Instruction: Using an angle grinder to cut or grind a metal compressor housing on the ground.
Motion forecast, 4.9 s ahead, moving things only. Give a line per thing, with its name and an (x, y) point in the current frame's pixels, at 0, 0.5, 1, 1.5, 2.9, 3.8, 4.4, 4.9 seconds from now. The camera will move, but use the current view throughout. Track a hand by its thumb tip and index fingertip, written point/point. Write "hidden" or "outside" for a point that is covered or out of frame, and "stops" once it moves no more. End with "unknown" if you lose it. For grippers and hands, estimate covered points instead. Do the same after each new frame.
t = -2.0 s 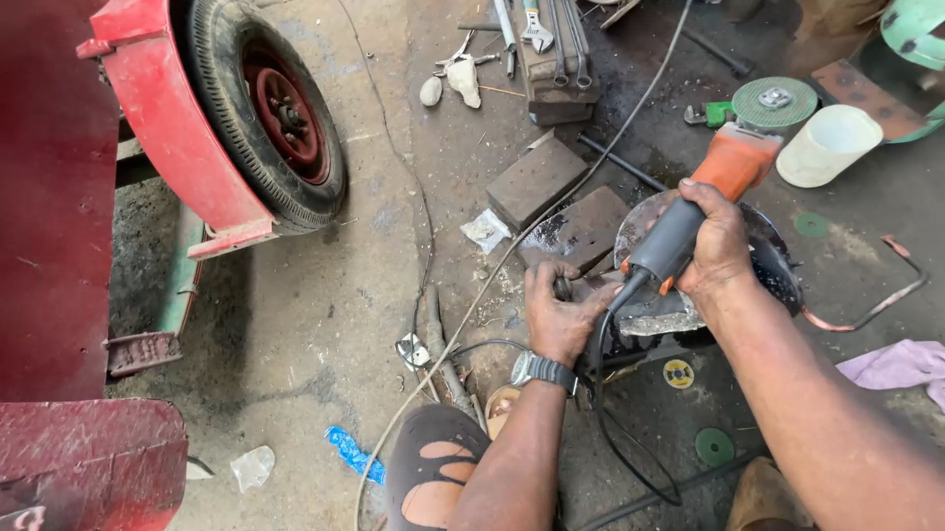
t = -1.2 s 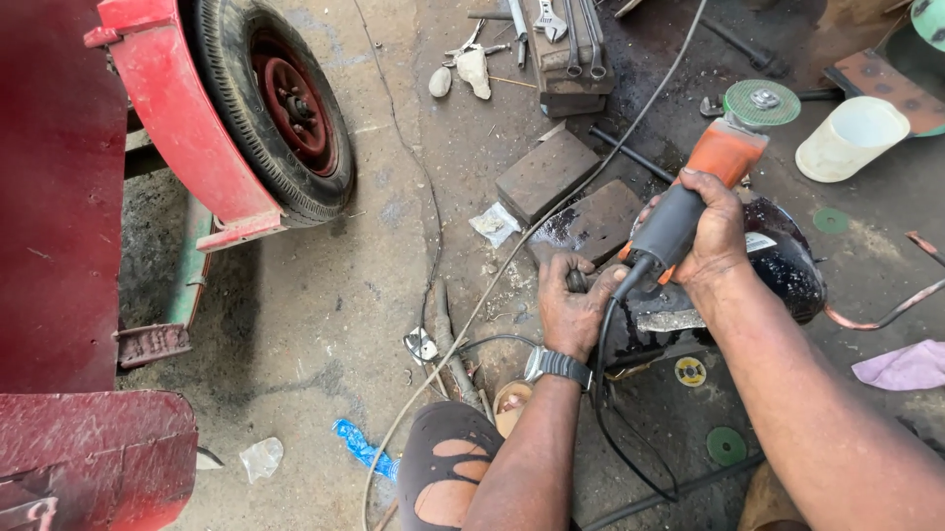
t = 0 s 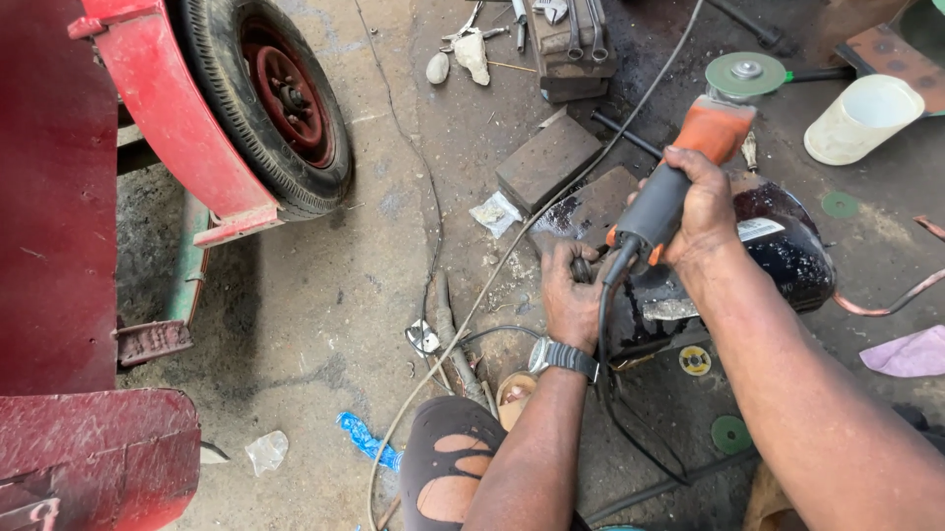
orange angle grinder: (700, 145) (912, 292) (795, 481) (766, 455) (768, 451) (777, 438) (776, 426) (777, 419)
left hand: (620, 252)/(590, 256) (596, 241)/(587, 252) stops
right hand: (667, 150)/(655, 173) (856, 315)/(895, 272) (764, 505)/(826, 457) (746, 481)/(787, 426) (748, 476)/(783, 416) (756, 459)/(786, 403) (755, 449)/(785, 401) (757, 444)/(792, 383)

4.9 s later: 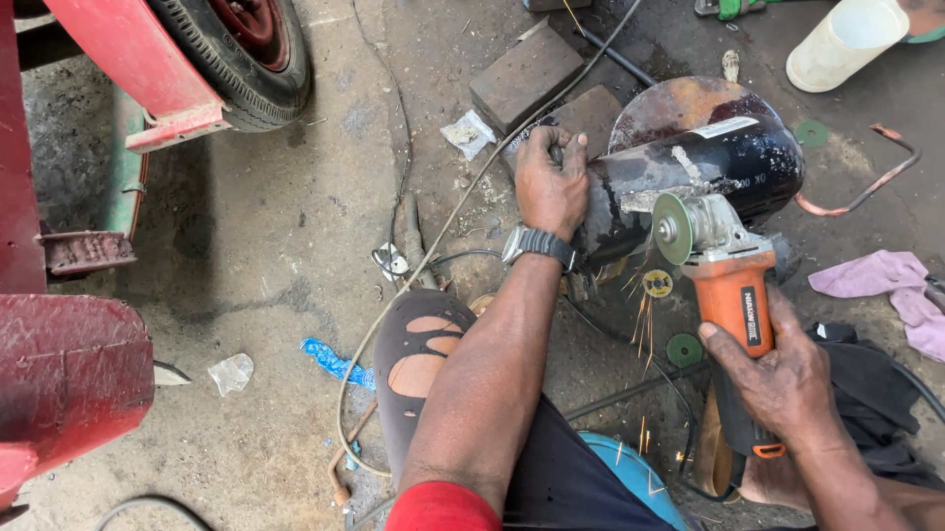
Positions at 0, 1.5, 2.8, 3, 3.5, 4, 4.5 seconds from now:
orange angle grinder: (734, 313) (732, 332) (729, 336) (732, 321) (731, 325) stops
right hand: (713, 334)/(751, 281) (711, 350)/(740, 307) (709, 357)/(749, 305) (711, 339)/(747, 293) (709, 346)/(746, 294) (710, 345)/(740, 301) (710, 349)/(747, 297)

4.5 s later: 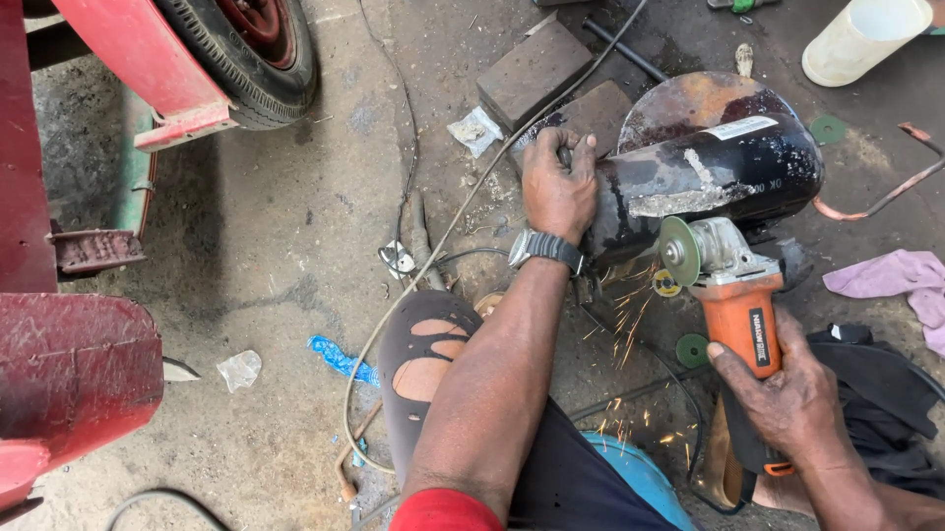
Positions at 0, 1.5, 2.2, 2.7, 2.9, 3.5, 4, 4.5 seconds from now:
right hand: (720, 355)/(759, 302) (718, 351)/(754, 303) (717, 354)/(754, 304) (715, 354)/(749, 310) (714, 353)/(747, 309) (714, 356)/(749, 313) (714, 355)/(756, 300) (712, 356)/(744, 323)

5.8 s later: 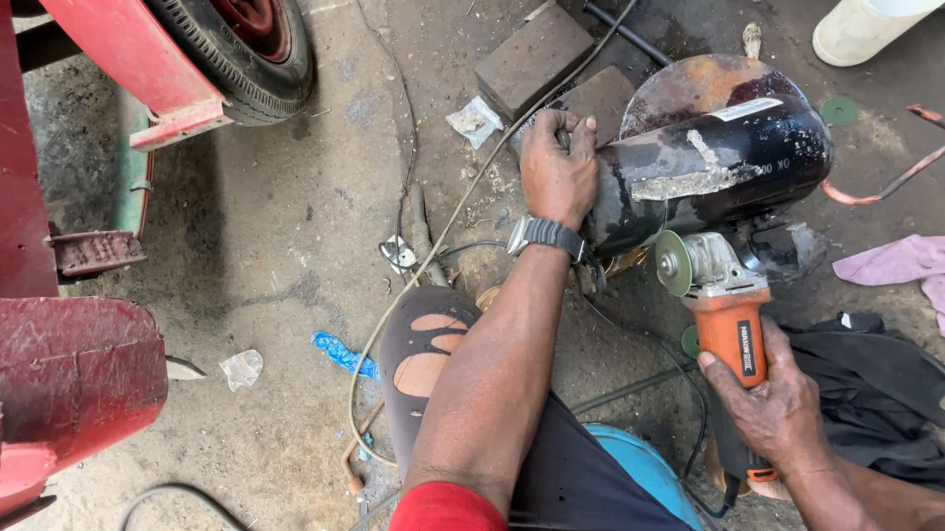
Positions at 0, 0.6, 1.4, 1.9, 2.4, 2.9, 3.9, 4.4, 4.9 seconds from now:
orange angle grinder: (731, 345) (738, 332) (737, 329) (734, 324) (725, 346) (724, 344) (732, 329) (727, 335) (729, 371)
left hand: (586, 119)/(576, 127) (589, 123)/(577, 133) (587, 119)/(576, 129) (584, 118)/(574, 125) (580, 116)/(571, 124) (581, 114)/(571, 124) (583, 116)/(573, 123) (583, 115)/(571, 123) (589, 146)/(560, 130)
right hand: (709, 367)/(753, 312) (715, 346)/(753, 309) (713, 349)/(754, 302) (709, 343)/(749, 299) (704, 364)/(749, 319) (704, 366)/(749, 315) (708, 345)/(748, 303) (704, 353)/(747, 303) (712, 387)/(748, 344)

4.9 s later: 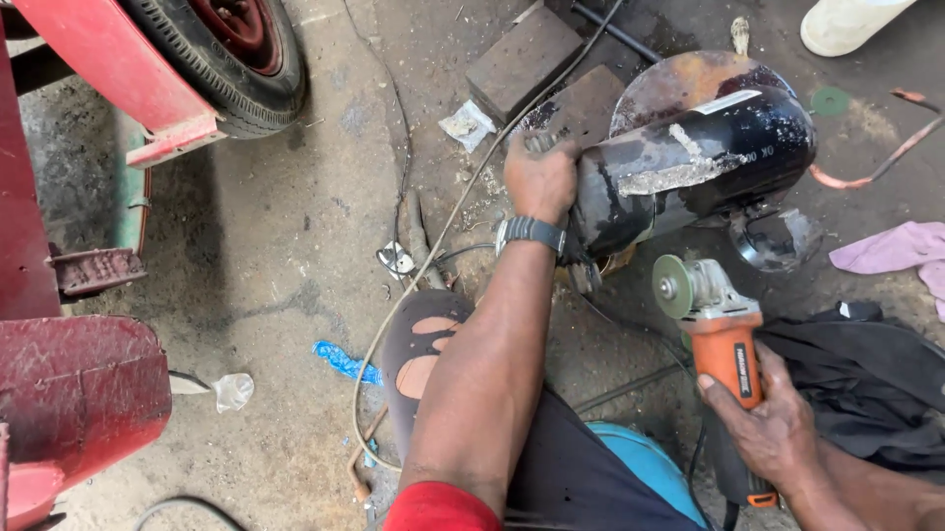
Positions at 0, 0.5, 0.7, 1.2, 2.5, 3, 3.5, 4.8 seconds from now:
orange angle grinder: (725, 367) (821, 400) (824, 383) (799, 355) (871, 265) (912, 339) (777, 337) (762, 314)
black metal compressor housing: (690, 165) (702, 150) (707, 159) (702, 168) (682, 151) (698, 177) stops
left hand: (576, 149)/(548, 135) (580, 138)/(565, 126) (573, 160)/(558, 142) (566, 189)/(555, 178) (566, 182)/(549, 181) (576, 167)/(566, 153) stops
right hand: (709, 384)/(743, 339) (798, 413)/(849, 362) (804, 398)/(842, 344) (776, 375)/(830, 322) (834, 308)/(893, 216) (853, 358)/(919, 270) (747, 361)/(809, 299) (734, 334)/(798, 272)

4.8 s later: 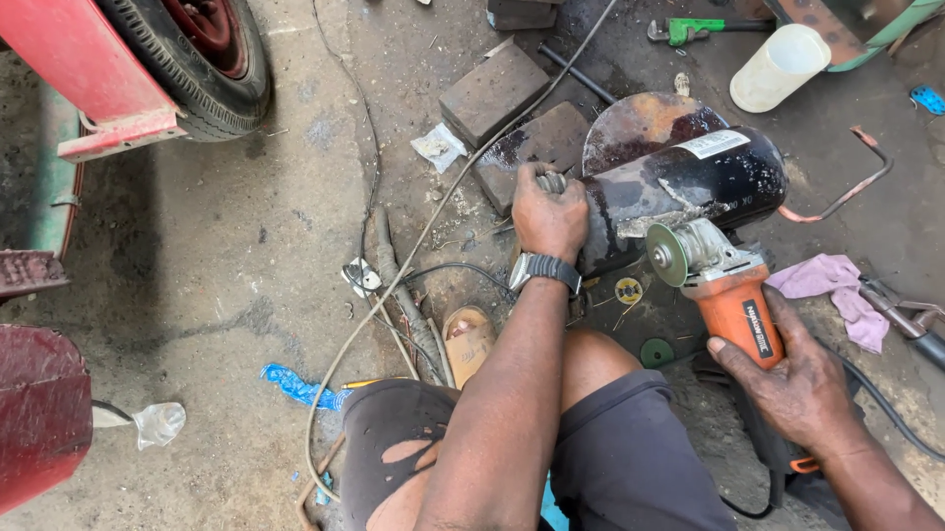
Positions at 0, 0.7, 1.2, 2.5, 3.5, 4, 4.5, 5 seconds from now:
orange angle grinder: (741, 323) (740, 296) (741, 273) hidden (812, 301) (897, 60) (787, 257) (769, 251)
black metal compressor housing: (679, 198) (679, 194) (678, 194) (665, 160) (678, 171) (676, 166) (671, 162) (666, 166)
left hand: (570, 187)/(555, 176) (569, 186)/(553, 173) (571, 184)/(553, 172) (560, 162)/(541, 152) (567, 195)/(555, 189) (569, 192)/(548, 185) (569, 199)/(551, 198) (569, 205)/(551, 202)
right hand: (720, 342)/(768, 286) (718, 319)/(769, 257) (721, 301)/(759, 243) unknown

